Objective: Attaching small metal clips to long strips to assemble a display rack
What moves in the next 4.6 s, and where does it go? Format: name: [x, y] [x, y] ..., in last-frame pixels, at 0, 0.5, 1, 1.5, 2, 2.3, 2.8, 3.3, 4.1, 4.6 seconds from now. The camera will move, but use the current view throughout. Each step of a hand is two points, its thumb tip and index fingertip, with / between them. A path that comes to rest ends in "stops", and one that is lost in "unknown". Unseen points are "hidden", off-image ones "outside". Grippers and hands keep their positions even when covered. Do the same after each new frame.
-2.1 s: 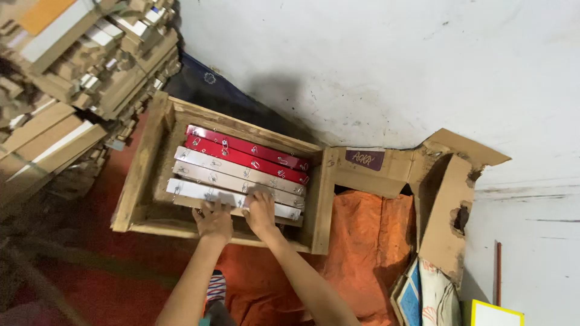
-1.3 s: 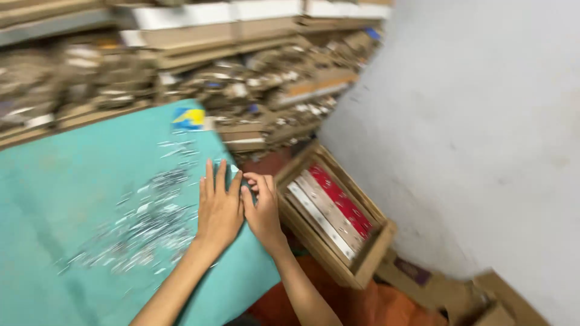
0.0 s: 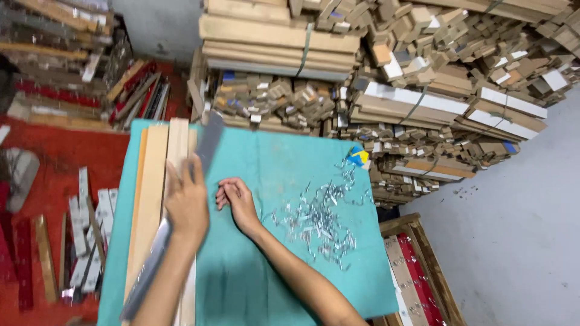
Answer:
gray-faced wooden strip: [177, 213] [214, 188] [216, 194] [210, 193] [198, 177] [200, 175] [198, 177] [203, 176] [211, 180] [229, 185]
left hand: [197, 182]/[195, 158] [261, 173]/[267, 163] [249, 172]/[256, 180] [251, 177]/[254, 177] [241, 174]/[251, 169] [244, 173]/[254, 166] [253, 174]/[255, 168] [252, 175]/[251, 170] [259, 174]/[263, 165] [269, 179]/[277, 166]
right hand: [225, 184]/[219, 183] [268, 166]/[258, 165] [288, 159]/[256, 162] [288, 161]/[253, 161] [279, 168]/[255, 163] [279, 168]/[258, 162] [270, 173]/[258, 163] [285, 168]/[261, 159] [285, 164]/[266, 160] [296, 166]/[284, 170]

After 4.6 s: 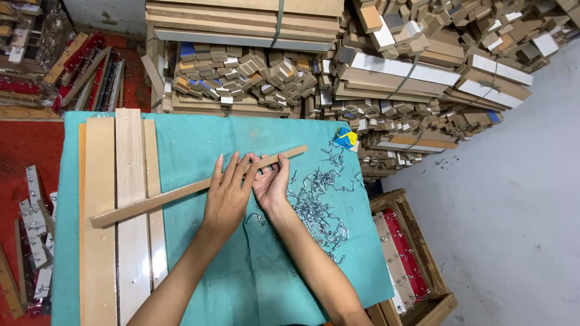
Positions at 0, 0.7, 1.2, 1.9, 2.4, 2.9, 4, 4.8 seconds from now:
gray-faced wooden strip: [201, 185] [155, 198] [157, 201] [160, 198] [163, 200] [164, 200] [170, 216] [164, 209]
small metal screw hook: hidden hidden [252, 206] [270, 166] [276, 167] [277, 167] [282, 182] [276, 169]
left hand: [249, 176]/[257, 160] [226, 180]/[223, 155] [231, 186]/[228, 163] [239, 184]/[225, 163] [236, 186]/[229, 164] [236, 187]/[231, 165] [245, 181]/[246, 172] [244, 189]/[231, 162]
right hand: [279, 154]/[266, 159] [255, 164]/[251, 165] [253, 208]/[253, 205] [276, 171]/[273, 167] [279, 169]/[278, 172] [281, 170]/[279, 172] [286, 184]/[285, 188] [282, 174]/[279, 176]

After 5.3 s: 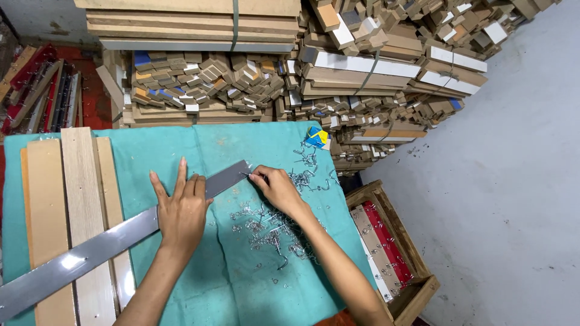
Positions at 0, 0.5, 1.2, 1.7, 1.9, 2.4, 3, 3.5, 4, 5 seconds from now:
gray-faced wooden strip: [127, 234] [129, 230] [153, 216] [153, 212] [151, 213] [150, 213] [151, 214] stops
small metal screw hook: [247, 176] [251, 173] [259, 160] [258, 153] [258, 153] [258, 153] [258, 153] [258, 153] [258, 153] [262, 160]
small metal screw hook: hidden hidden hidden hidden [263, 184] [255, 177] [231, 189] [230, 181] [232, 176] [236, 180]
left hand: [212, 201]/[201, 178] [210, 201]/[209, 179] [200, 189]/[204, 174] [208, 197]/[199, 170] stops
right hand: [252, 178]/[250, 181] [255, 179]/[253, 180] [259, 166]/[260, 168] [271, 204]/[268, 198] [266, 201]/[265, 198] [259, 186]/[251, 191] [234, 194]/[226, 195] [230, 191]/[227, 189] [236, 182]/[235, 187] [243, 184]/[245, 191]

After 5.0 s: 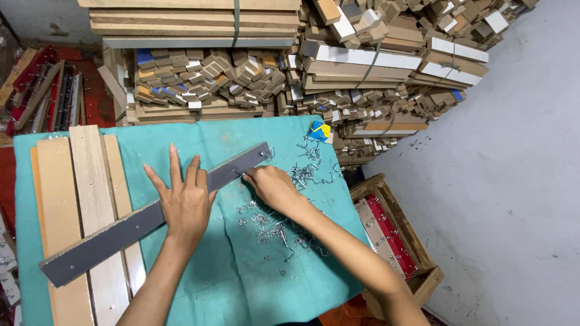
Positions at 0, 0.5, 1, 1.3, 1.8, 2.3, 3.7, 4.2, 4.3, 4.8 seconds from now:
gray-faced wooden strip: [161, 212] [162, 212] [162, 213] [165, 217] [167, 216] [190, 196] [197, 193] stops
small metal screw hook: [266, 154] [270, 156] [269, 155] [268, 155] [271, 156] [280, 142] stops
small metal screw hook: [241, 174] [240, 171] [241, 173] [244, 169] [249, 164] [254, 158] [257, 152] stops
right hand: [248, 178]/[250, 185] [252, 178]/[251, 181] [242, 180]/[248, 183] [239, 175]/[239, 177] [247, 175]/[246, 175] [254, 171]/[263, 165] [236, 183]/[238, 186] [235, 184]/[235, 188] [235, 184]/[236, 188] [231, 180]/[237, 185]

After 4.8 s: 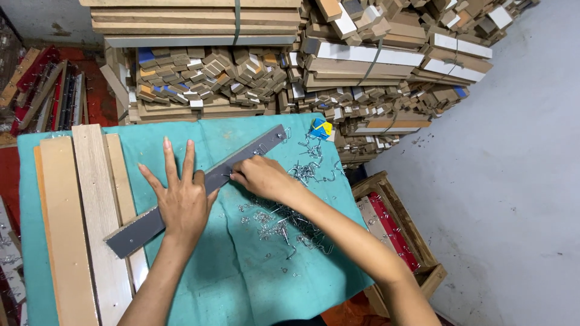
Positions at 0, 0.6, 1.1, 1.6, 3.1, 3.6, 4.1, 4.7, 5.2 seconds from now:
gray-faced wooden strip: [201, 188] [200, 188] [201, 189] [197, 187] [175, 187] [173, 186] [171, 189] [175, 194] [180, 193]
small metal screw hook: [282, 135] [283, 134] [283, 135] [283, 137] [285, 146] [276, 148] [274, 147] [279, 156] [282, 149]
small metal screw hook: [259, 149] [259, 150] [259, 151] [258, 152] [250, 157] [248, 156] [248, 155] [260, 172] [260, 160]
small metal screw hook: [228, 176] hidden hidden [225, 172] hidden hidden hidden [210, 188] [211, 182]
left hand: [216, 190]/[199, 174] [215, 190]/[201, 174] [214, 191]/[203, 174] [208, 195]/[199, 173] [241, 188]/[221, 133] [228, 166]/[227, 157] [224, 166]/[226, 162] [251, 166]/[251, 151] [251, 156]/[251, 141]
right hand: [233, 176]/[238, 182] [230, 172]/[232, 177] [231, 177]/[228, 179] [220, 179]/[226, 183] [274, 147]/[282, 153] [282, 149]/[281, 148] [278, 153]/[278, 152] [282, 162]/[286, 165] [278, 152]/[280, 159]

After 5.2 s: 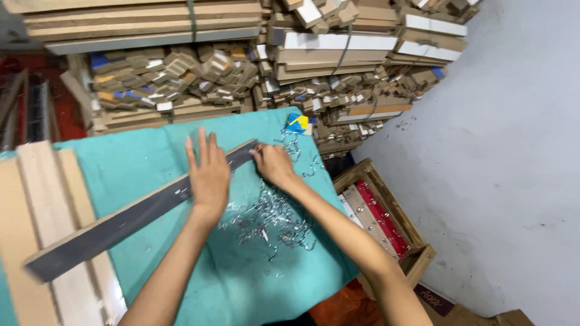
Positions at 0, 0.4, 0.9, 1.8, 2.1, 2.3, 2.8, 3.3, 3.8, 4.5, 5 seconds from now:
gray-faced wooden strip: [150, 207] [163, 195] [159, 198] [157, 198] [157, 198] [157, 198] [157, 198] [161, 196] [178, 187] [184, 187] [187, 186]
small metal screw hook: [255, 151] [260, 136] [254, 139] [254, 139] [254, 139] [254, 139] [254, 139] [254, 139] [259, 129] [259, 128] [264, 129]
small metal screw hook: [232, 165] [230, 154] [226, 154] [226, 154] [226, 154] [226, 154] [226, 154] [227, 155] [237, 145] [238, 143] [241, 145]
small metal screw hook: [182, 193] hidden hidden [184, 178] [184, 178] [184, 178] [184, 178] [186, 177] [201, 169] [206, 168] [213, 167]
small metal screw hook: hidden hidden hidden [248, 192] [245, 195] [250, 192] [243, 179] [231, 184] [223, 186] [188, 197] [177, 201]
left hand: [221, 163]/[219, 147] [210, 185]/[202, 153] [191, 182]/[195, 154] [241, 202]/[235, 196] [241, 203]/[236, 201] [238, 203]/[236, 202] [233, 206]/[224, 193] [165, 206]/[130, 194] [171, 211]/[147, 198] [159, 222]/[140, 206] [160, 219]/[144, 199]
right hand: [252, 155]/[255, 161] [252, 144]/[255, 147] [261, 180]/[258, 179] [246, 201]/[241, 182] [250, 197]/[240, 180] [255, 204]/[242, 185] [249, 175]/[246, 179] [241, 174]/[243, 186] [234, 186]/[231, 194] [195, 204]/[191, 204] [186, 204]/[185, 207]

